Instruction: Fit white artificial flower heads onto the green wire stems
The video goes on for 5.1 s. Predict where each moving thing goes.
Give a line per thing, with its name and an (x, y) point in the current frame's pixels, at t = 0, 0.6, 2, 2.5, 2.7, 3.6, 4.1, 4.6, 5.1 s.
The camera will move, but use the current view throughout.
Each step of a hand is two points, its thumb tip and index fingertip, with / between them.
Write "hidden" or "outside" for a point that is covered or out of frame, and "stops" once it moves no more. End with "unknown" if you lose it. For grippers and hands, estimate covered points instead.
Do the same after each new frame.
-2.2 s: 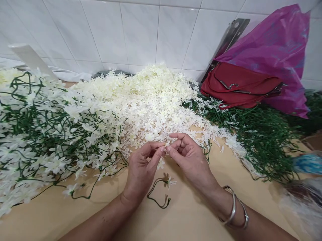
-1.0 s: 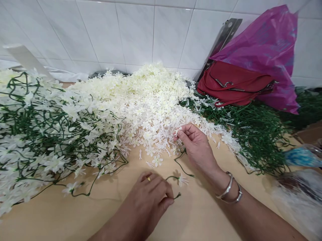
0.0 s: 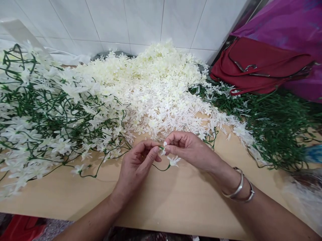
green wire stem with a white flower: (156, 167) (155, 166) (157, 168) (156, 168) (156, 168) (123, 179) hidden hidden hidden
white flower head: (164, 147) (165, 146) (162, 146) (163, 147) (162, 147) (119, 154) hidden hidden hidden
white six-petal flower piece: (162, 149) (162, 149) (162, 149) (162, 149) (162, 149) (162, 149) (162, 149) (162, 149) (167, 138)
left hand: (160, 146)/(160, 148) (159, 145)/(158, 149) (159, 146)/(160, 151) (159, 146)/(160, 152) (159, 148)/(160, 153) (118, 157)/(118, 150) unknown
right hand: (162, 148)/(166, 150) (163, 145)/(165, 148) (161, 147)/(165, 146) (160, 146)/(164, 148) (159, 148)/(164, 149) (182, 121)/(183, 126) (182, 122)/(183, 127) (169, 140)/(171, 139) (171, 137)/(172, 138)

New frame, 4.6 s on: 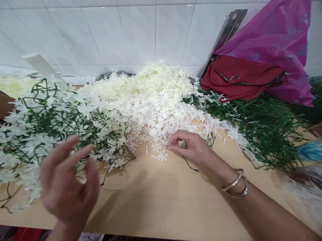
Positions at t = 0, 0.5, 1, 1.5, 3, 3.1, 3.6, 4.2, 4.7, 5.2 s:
white six-petal flower piece: (162, 156) (165, 145) (165, 163) (162, 166) (153, 142) (153, 140) (151, 135) (157, 141) (167, 159) (165, 169)
right hand: (168, 146)/(169, 146) (169, 144)/(170, 144) (185, 151)/(191, 154) (192, 160)/(190, 168) (177, 133)/(174, 135) (172, 132)/(170, 132) (168, 138)/(165, 137) (159, 145)/(163, 141) (176, 131)/(176, 130) (185, 125)/(185, 124)

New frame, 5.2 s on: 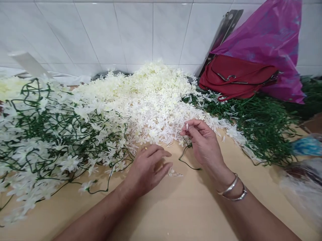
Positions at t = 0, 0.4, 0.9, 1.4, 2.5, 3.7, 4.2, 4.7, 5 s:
left hand: (167, 160)/(169, 155) (151, 132)/(152, 131) (154, 127)/(152, 126) (159, 130)/(156, 130) (158, 130)/(157, 132) (153, 127)/(151, 126) (152, 131)/(151, 130) (155, 137)/(157, 135) (158, 147)/(159, 147)
right hand: (186, 125)/(187, 124) (177, 130)/(174, 128) (171, 135)/(172, 131) (166, 139)/(168, 139) (172, 135)/(172, 132) (171, 137)/(169, 141) (174, 135)/(173, 137) (177, 133)/(176, 136) (176, 133)/(176, 135)

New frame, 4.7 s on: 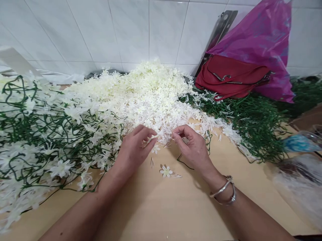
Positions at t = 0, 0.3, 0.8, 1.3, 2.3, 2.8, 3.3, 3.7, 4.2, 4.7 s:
white flower head: (155, 149) (154, 148) (158, 134) (164, 140) (173, 134) (171, 136) (173, 133) (173, 133) (172, 133) (190, 123)
left hand: (153, 138)/(155, 135) (155, 147)/(156, 148) (158, 132)/(156, 132) (166, 139)/(168, 137) (155, 134)/(155, 128) (157, 134)/(156, 127) (143, 131)/(149, 128) (144, 135)/(145, 135) (146, 131)/(144, 132) (152, 135)/(156, 134)
right hand: (175, 133)/(173, 136) (174, 133)/(174, 136) (168, 139)/(168, 140) (169, 140)/(167, 143) (171, 132)/(174, 136) (170, 135)/(173, 138) (174, 130)/(175, 130) (173, 131)/(175, 131) (174, 132)/(173, 132) (187, 121)/(190, 122)

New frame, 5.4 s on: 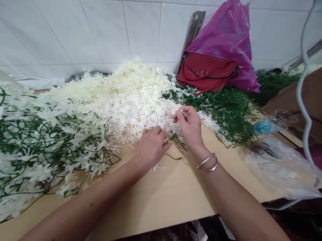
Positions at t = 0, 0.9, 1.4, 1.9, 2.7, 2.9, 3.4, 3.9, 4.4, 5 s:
green wire stem: (168, 154) (143, 192) (142, 154) (144, 154) (143, 160) (143, 160) stops
white flower head: (180, 110) (146, 147) (163, 127) (157, 136) (157, 140) (155, 139) (155, 140) (158, 135) (156, 136) (155, 138)
left hand: (168, 141)/(165, 140) (148, 161)/(150, 161) (147, 134)/(149, 135) (151, 136)/(153, 136) (152, 139)/(154, 142) (152, 139)/(153, 142) stops
right hand: (176, 109)/(179, 111) (144, 148)/(145, 149) (162, 124)/(162, 124) (155, 135)/(157, 135) (154, 137)/(157, 139) (152, 136)/(157, 139) (151, 137)/(156, 140) (155, 132)/(157, 136) (153, 134)/(157, 138) (151, 134)/(155, 140)

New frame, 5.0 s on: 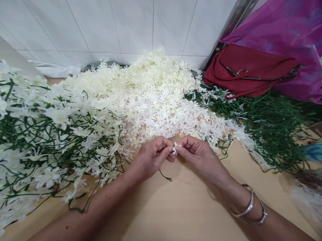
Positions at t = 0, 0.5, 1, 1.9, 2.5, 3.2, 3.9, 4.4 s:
green wire stem: (160, 169) (159, 169) (161, 169) (156, 175) (157, 167) stops
white flower head: (176, 149) (176, 146) (177, 147) (178, 154) (183, 165) stops
left hand: (173, 148)/(172, 150) (173, 146)/(173, 148) (173, 146)/(173, 150) (172, 154)/(174, 156) (150, 135)/(153, 127) (146, 133)/(151, 124) (154, 137)/(159, 130) (152, 138)/(153, 133)
right hand: (173, 145)/(177, 152) (175, 144)/(177, 146) (175, 147)/(177, 149) (192, 134)/(192, 136) (188, 134)/(185, 137) (200, 130)/(196, 130) (187, 138)/(191, 138) (188, 137)/(191, 134)

